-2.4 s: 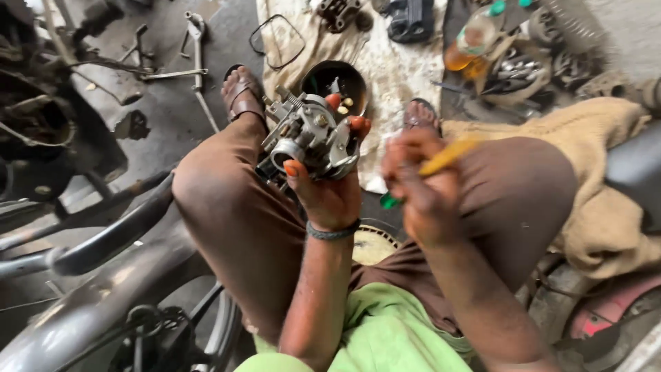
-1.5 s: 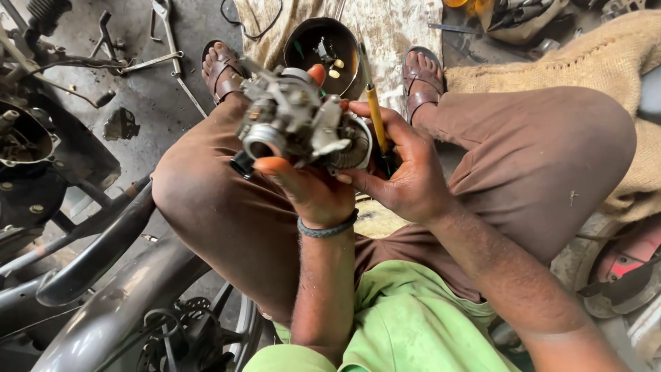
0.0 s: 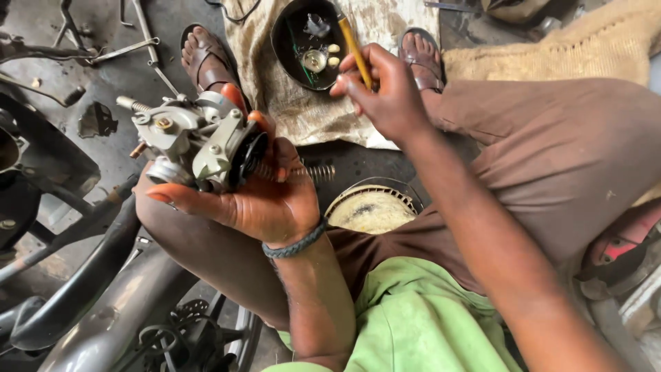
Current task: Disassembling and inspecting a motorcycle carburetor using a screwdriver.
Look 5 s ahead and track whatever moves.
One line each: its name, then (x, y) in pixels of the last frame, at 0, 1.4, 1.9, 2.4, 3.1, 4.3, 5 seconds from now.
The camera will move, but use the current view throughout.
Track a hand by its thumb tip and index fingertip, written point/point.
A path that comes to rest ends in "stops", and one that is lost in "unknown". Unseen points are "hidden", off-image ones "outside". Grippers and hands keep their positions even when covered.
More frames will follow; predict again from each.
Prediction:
metal carburetor body: (194, 143) (248, 125) (260, 116) (264, 112) (242, 127) (232, 136) (314, 77)
yellow and green screwdriver: (356, 57) (370, 111) (317, 133) (317, 145) (379, 110) (367, 109) (352, 41)
long coil spring: (297, 173) (291, 46) (291, 46) (291, 46) (291, 46) (291, 46) hidden
black diaphragm with slide piston: (248, 155) (289, 138) (299, 141) (315, 151) (375, 127) (322, 19) (322, 19)
left hand: (151, 197)/(221, 99) (206, 169)/(258, 96) (218, 154)/(276, 88) (223, 146)/(277, 94) (209, 157)/(264, 100) (179, 184)/(238, 102) (273, 90)/(329, 64)
right hand: (338, 79)/(344, 63) (334, 121)/(340, 101) (312, 136)/(315, 124) (329, 146)/(334, 133) (377, 105)/(388, 98) (361, 105)/(376, 95) unknown

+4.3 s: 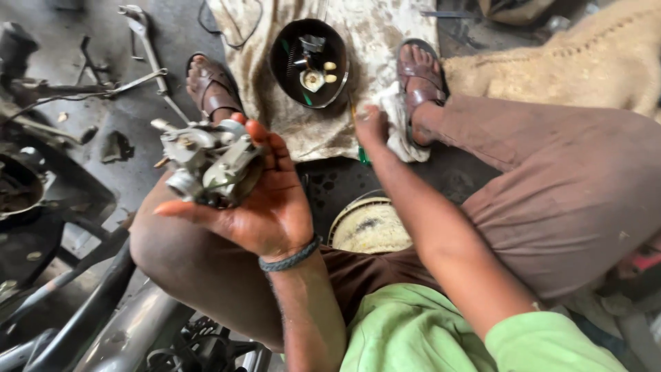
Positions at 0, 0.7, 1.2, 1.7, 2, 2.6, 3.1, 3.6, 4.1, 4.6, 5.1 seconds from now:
metal carburetor body: (212, 160) (300, 92) (279, 54) (290, 62) (305, 63) (311, 58) (291, 71) (282, 76) (292, 76) (293, 76) (294, 69)
plastic bottle of amber liquid with green cap: hidden hidden hidden (344, 187) (350, 174) (380, 176) (374, 183) (371, 184) (374, 198) (379, 182) (370, 175)
left hand: (158, 212)/(218, 125) (260, 107)/(315, 79) (254, 67)/(272, 46) (263, 68)/(268, 41) (282, 74)/(277, 44) (327, 61)/(300, 44) (273, 82)/(269, 48) (257, 83)/(271, 60) (252, 88)/(275, 62) (257, 78)/(282, 62) (257, 81)/(280, 57)

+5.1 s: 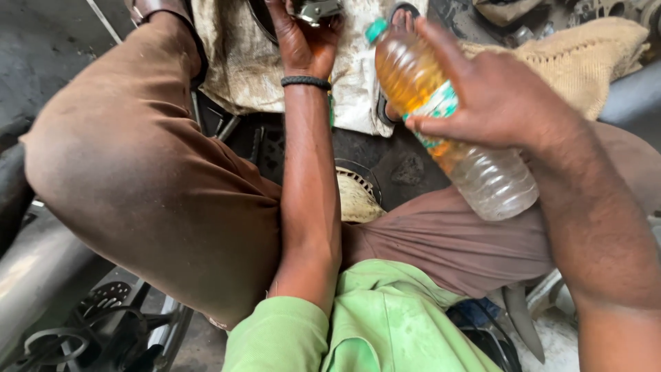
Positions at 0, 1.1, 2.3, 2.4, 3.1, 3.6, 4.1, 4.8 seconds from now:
metal carburetor body: (315, 9) outside outside outside (304, 8) outside outside outside
yellow and green screwdriver: (330, 103) (330, 103) (330, 103) (330, 103) (347, 88) (457, 70) (573, 144) (385, 119)
plastic bottle of amber liquid with green cap: (450, 121) (440, 9) (387, 13) (387, 13) (370, 12) stops
left hand: (272, 7)/outside (290, 9)/outside (281, 28)/(293, 1) (271, 32)/(286, 8) (267, 16)/outside (292, 10)/outside (218, 21)/outside (237, 14)/outside
right hand: (414, 130)/(420, 21) (426, 24)/outside (366, 31)/(401, 8) (369, 44)/(401, 26) (351, 94)/(352, 96) (481, 72)/(490, 61) (549, 179)/(560, 138) (415, 169)/(403, 134)

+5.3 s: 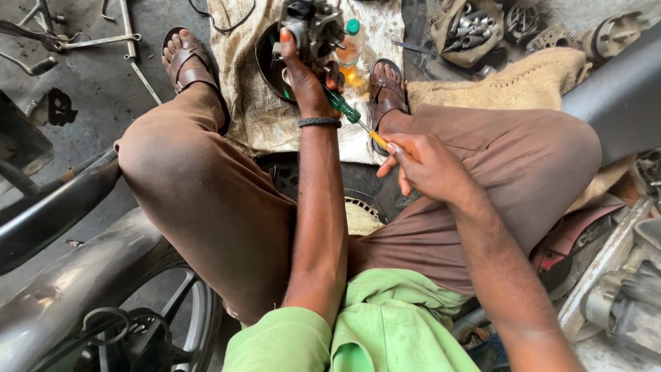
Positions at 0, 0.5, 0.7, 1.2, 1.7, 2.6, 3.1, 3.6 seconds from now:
metal carburetor body: (312, 28) (332, 34) (318, 34) (321, 42) (324, 40) (318, 42) (316, 54) (318, 60)
yellow and green screwdriver: (376, 137) (371, 132) (370, 130) (378, 137) (372, 141) (343, 159) (364, 138) (367, 145)
left hand: (285, 42)/(318, 39) (314, 38)/(317, 39) (301, 37)/(314, 42) (292, 50)/(323, 48) (288, 59)/(325, 46) (273, 55)/(329, 33) (274, 49)/(310, 24) (271, 60)/(313, 45)
right hand: (392, 149)/(377, 139) (381, 144)/(371, 139) (383, 142)/(383, 116) (442, 120)/(422, 105) (365, 150)/(359, 151) (356, 190)/(367, 151) (371, 173)/(372, 152) (380, 180)/(384, 150)

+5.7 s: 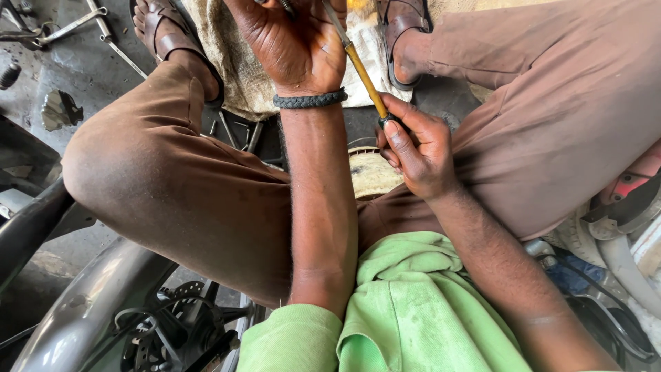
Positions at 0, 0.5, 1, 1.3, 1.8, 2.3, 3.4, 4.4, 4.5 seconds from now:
metal carburetor body: hidden (276, 0) (277, 2) (282, 2) (304, 1) hidden (248, 9) hidden hidden
yellow and green screwdriver: (366, 81) (364, 79) (364, 81) (372, 82) (375, 75) (376, 68) (380, 69) (372, 68) (371, 67)
right hand: (390, 126)/(379, 97) (399, 123)/(383, 106) (400, 122)/(378, 113) (409, 120)/(380, 118) (394, 115)/(383, 110) (393, 109)/(398, 84) (400, 100)/(418, 93) (389, 103)/(408, 92) (384, 108)/(406, 95)

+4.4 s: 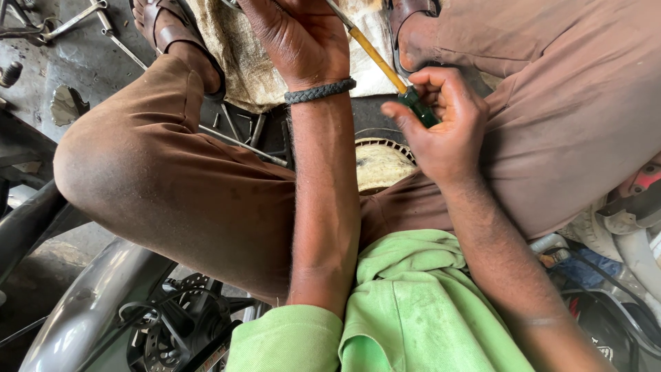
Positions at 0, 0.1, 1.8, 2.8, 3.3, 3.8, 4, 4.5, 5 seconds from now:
metal carburetor body: hidden hidden hidden hidden (263, 4) (261, 9) (256, 1) outside outside
yellow and green screwdriver: (376, 59) (375, 59) (392, 68) (398, 75) (403, 72) (402, 72) (392, 76) (381, 76) (381, 77)
left hand: outside outside/(261, 0) outside outside outside (281, 1)/outside outside outside outside
right hand: (394, 96)/(414, 83) (389, 101)/(412, 87) (409, 107)/(402, 113) (409, 114)/(399, 100) (415, 106)/(422, 77) (412, 106)/(427, 81) (409, 107)/(411, 98) (399, 112)/(405, 93) (403, 106)/(405, 91)

